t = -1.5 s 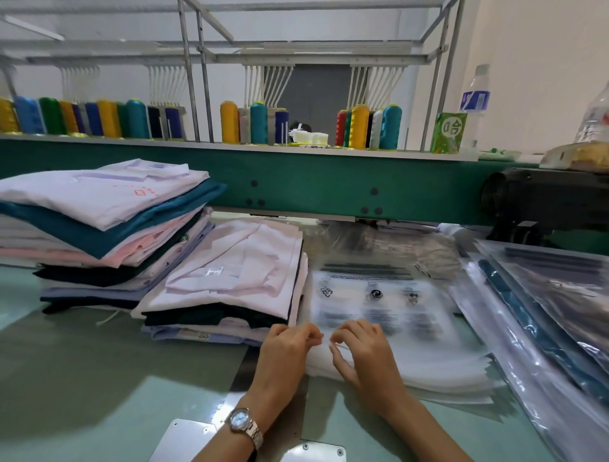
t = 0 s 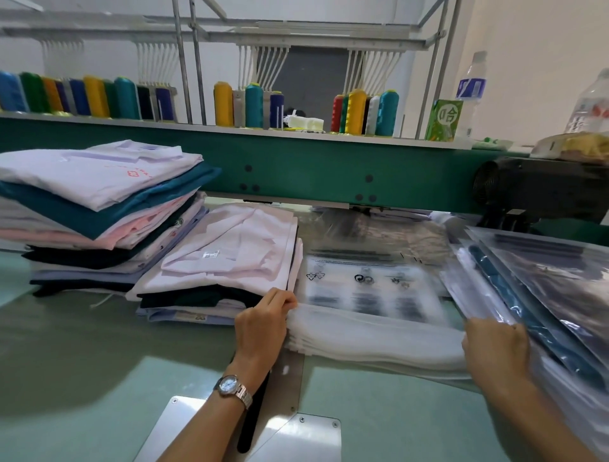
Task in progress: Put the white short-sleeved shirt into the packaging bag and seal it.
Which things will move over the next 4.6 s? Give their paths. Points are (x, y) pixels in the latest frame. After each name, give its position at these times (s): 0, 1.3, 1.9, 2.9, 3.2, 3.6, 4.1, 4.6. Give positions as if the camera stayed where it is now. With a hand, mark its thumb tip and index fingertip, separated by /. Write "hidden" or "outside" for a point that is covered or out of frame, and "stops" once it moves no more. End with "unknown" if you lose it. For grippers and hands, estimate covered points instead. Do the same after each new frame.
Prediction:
white short-sleeved shirt: (228, 250) (228, 250) (228, 250) (228, 250) (230, 245) (225, 244) (243, 275) (265, 295)
clear plastic packaging bag: (371, 297) (379, 290) (385, 289) (388, 294) (391, 295) (404, 303) stops
left hand: (291, 303)/(291, 304) (363, 354)/(365, 327) (343, 353)/(348, 342) (283, 299)/(271, 283) (270, 289)/(271, 270) (244, 239)/(240, 246) (320, 271)/(316, 268) (254, 289)/(245, 268)
right hand: (479, 340)/(473, 344) (378, 316)/(369, 303) (390, 303)/(389, 286) (391, 341)/(386, 332) (382, 332)/(382, 328) (378, 328)/(378, 309) (346, 257)/(313, 278) (306, 298)/(314, 278)

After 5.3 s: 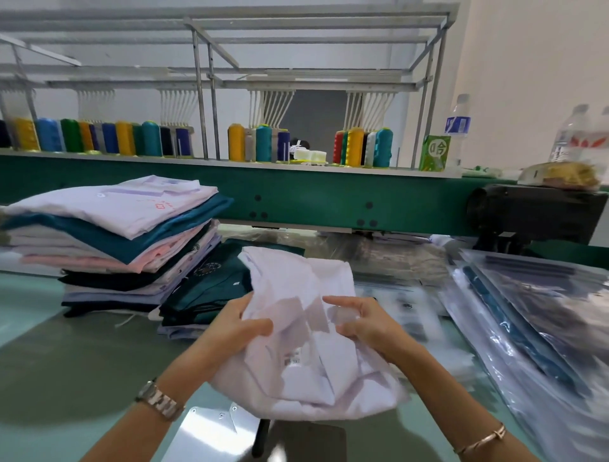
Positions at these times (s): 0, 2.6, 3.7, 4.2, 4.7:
white short-sleeved shirt: (306, 338) (460, 391) (396, 335) (385, 315) (376, 309)
clear plastic packaging bag: (404, 314) (392, 313) (386, 296) (386, 305) (379, 305)
left hand: (269, 331)/(278, 311) (327, 313)/(355, 283) (356, 313)/(384, 264) (356, 345)/(376, 335) (345, 352)/(353, 347)
right hand: (342, 332)/(323, 304) (465, 389)/(476, 403) (399, 302)/(398, 299) (396, 295)/(395, 291) (380, 284)/(382, 291)

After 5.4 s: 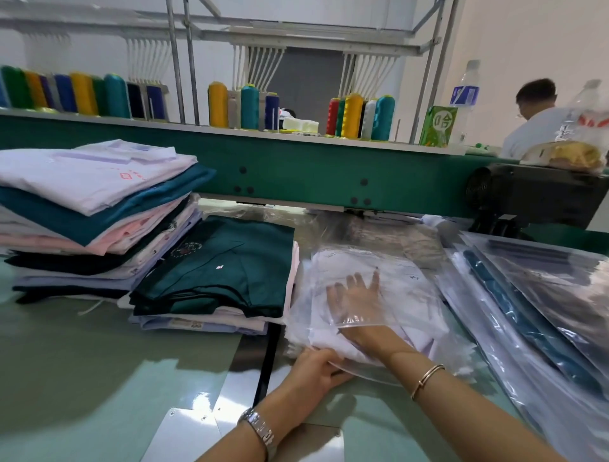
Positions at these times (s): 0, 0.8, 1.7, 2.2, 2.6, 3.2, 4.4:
white short-sleeved shirt: (373, 303) (374, 302) (369, 305) (368, 301) (371, 300) (360, 303) (362, 314)
clear plastic packaging bag: (376, 307) (376, 307) (372, 312) (370, 308) (373, 305) (362, 308) (364, 314)
left hand: (342, 364)/(355, 351) (330, 351)/(353, 340) (319, 347)/(345, 329) (328, 348)/(352, 331) (319, 342)/(311, 345) (278, 358)/(277, 332) (356, 263)/(354, 249)
right hand: (332, 302)/(337, 297) (316, 306)/(318, 283) (331, 348)/(322, 322) (331, 336)/(315, 319) (335, 342)/(323, 329) (375, 290)/(376, 278) (357, 261)/(357, 248)

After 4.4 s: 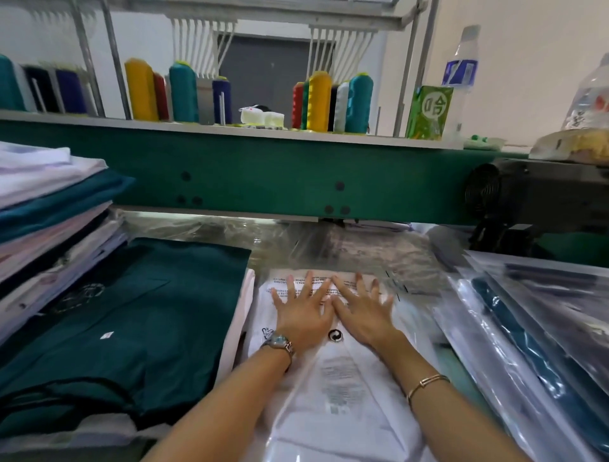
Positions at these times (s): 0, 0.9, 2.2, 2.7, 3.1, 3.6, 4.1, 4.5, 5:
white short-sleeved shirt: (341, 367) (334, 368) (337, 395) (341, 395) (341, 395) (349, 405) (347, 410) (345, 402) (339, 375)
clear plastic packaging bag: (343, 367) (336, 370) (342, 398) (346, 398) (346, 399) (354, 409) (352, 414) (350, 406) (343, 379)
left hand: (331, 297)/(329, 276) (334, 327)/(325, 296) outside outside outside outside outside (254, 426)/(249, 429) (255, 382)/(252, 369)
right hand: (331, 294)/(333, 273) (339, 304)/(332, 293) outside/(506, 447) outside/(504, 459) outside/(505, 436) outside/(524, 456) outside/(526, 453) (476, 426)/(467, 409) (400, 361)/(438, 352)

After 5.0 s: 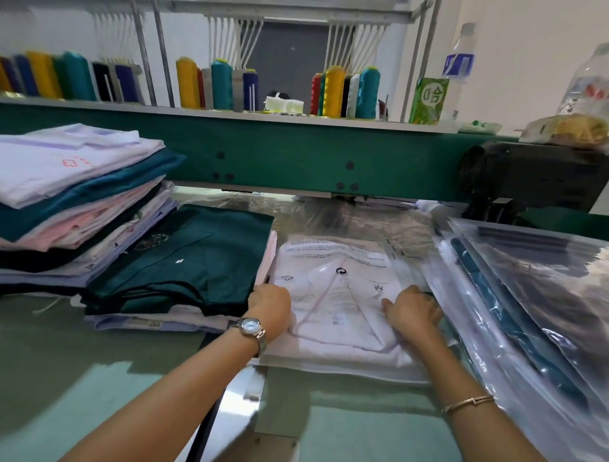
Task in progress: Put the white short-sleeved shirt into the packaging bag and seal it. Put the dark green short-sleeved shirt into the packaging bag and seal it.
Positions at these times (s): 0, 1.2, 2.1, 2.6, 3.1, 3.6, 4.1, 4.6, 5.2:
white short-sleeved shirt: (340, 300) (428, 209) outside outside (555, 278) stops
clear plastic packaging bag: (343, 303) (431, 211) outside outside (555, 281) stops
left hand: (278, 304)/(276, 297) (345, 166)/(353, 174) (526, 278)/(515, 280) (485, 289)/(480, 292) (303, 313)/(311, 309) (264, 330)/(275, 317) (278, 338)/(277, 321) (278, 331)/(275, 331) (246, 315)/(249, 317)
right hand: (388, 297)/(419, 293) (508, 166)/(491, 154) outside outside (376, 300)/(373, 293) (309, 336)/(307, 332) (298, 349)/(299, 339) (280, 340)/(281, 330) (371, 333)/(378, 340)

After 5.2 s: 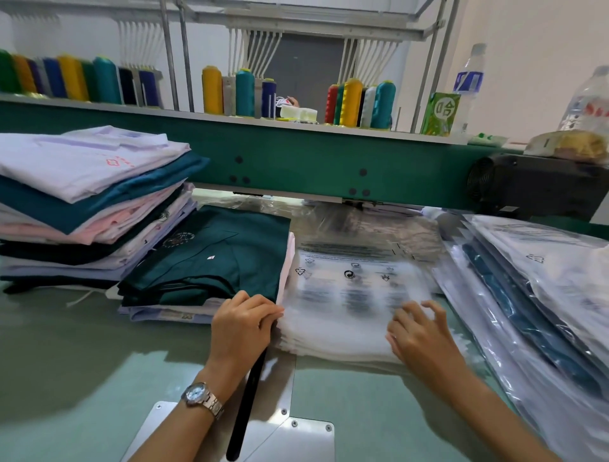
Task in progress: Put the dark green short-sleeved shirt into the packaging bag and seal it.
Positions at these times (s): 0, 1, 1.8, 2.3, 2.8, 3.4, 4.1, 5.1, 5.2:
left hand: (277, 310)/(280, 312) (277, 310)/(280, 308) (281, 310)/(283, 308) (348, 347)/(361, 334) (361, 353)/(352, 341) (331, 314)/(356, 303) (265, 291)/(267, 266) (258, 294)/(268, 274) (259, 287)/(267, 274)
right hand: (394, 329)/(400, 336) (350, 331)/(345, 318) (367, 328)/(358, 313) (373, 317)/(361, 309) (393, 299)/(388, 286) (376, 323)/(367, 305) (372, 328)/(361, 319) stops

